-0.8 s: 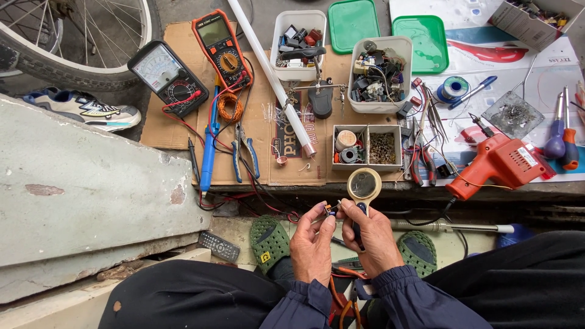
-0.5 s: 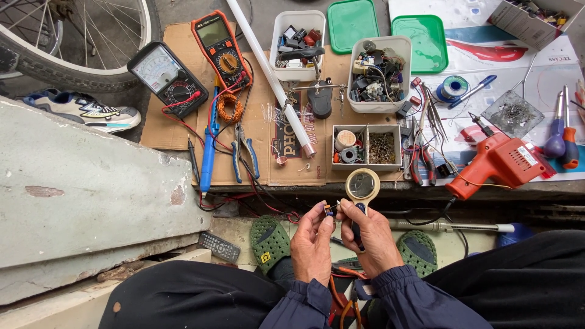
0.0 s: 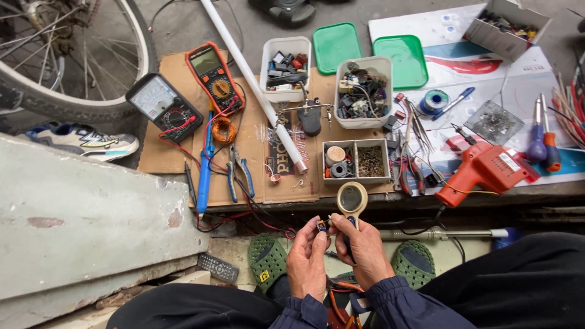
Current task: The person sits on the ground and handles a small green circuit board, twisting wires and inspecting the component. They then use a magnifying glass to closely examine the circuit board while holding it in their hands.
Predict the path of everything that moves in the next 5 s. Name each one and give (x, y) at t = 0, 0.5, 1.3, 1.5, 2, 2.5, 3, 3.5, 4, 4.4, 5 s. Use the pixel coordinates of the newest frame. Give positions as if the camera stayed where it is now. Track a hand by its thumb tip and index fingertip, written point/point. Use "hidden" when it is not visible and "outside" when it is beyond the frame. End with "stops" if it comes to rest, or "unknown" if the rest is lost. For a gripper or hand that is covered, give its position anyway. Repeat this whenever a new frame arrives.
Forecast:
left hand: (323, 234)/(317, 219) (325, 237)/(316, 220) (322, 237)/(316, 221) (321, 237)/(317, 221) (316, 236)/(316, 221) (315, 235)/(315, 221) (316, 234)/(316, 223) (317, 234)/(316, 224) (318, 234)/(318, 225) (323, 238)/(321, 220) (329, 232)/(330, 232)
right hand: (334, 215)/(331, 232) (340, 214)/(332, 223) (335, 221)/(332, 217) (335, 222)/(331, 216) (334, 222)/(329, 219) (327, 226)/(323, 222) (334, 223)/(328, 223) (338, 221)/(328, 224) (341, 218)/(332, 222) (339, 219)/(334, 232) (337, 222)/(327, 222)

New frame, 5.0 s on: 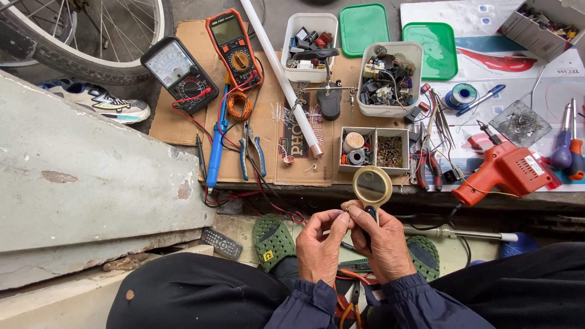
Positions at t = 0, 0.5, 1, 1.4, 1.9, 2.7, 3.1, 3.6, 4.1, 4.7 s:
cream-rimmed magnifying glass with dark blue handle: (371, 201) (368, 201) (367, 201) (375, 200) (442, 190) (387, 198) (381, 198) (381, 197) (378, 201) (379, 203)
small green circuit board with wires: hidden hidden (336, 241) (340, 237) (350, 237) (351, 239) (350, 238) (346, 237) (342, 239) hidden
right hand: (354, 209)/(342, 207) (352, 208)/(345, 217) (351, 208)/(347, 224) (356, 205)/(349, 216) (405, 188)/(392, 189) (360, 207)/(351, 212) (361, 205)/(351, 208) (359, 206)/(353, 213) (361, 208)/(344, 214) (354, 214)/(350, 214)

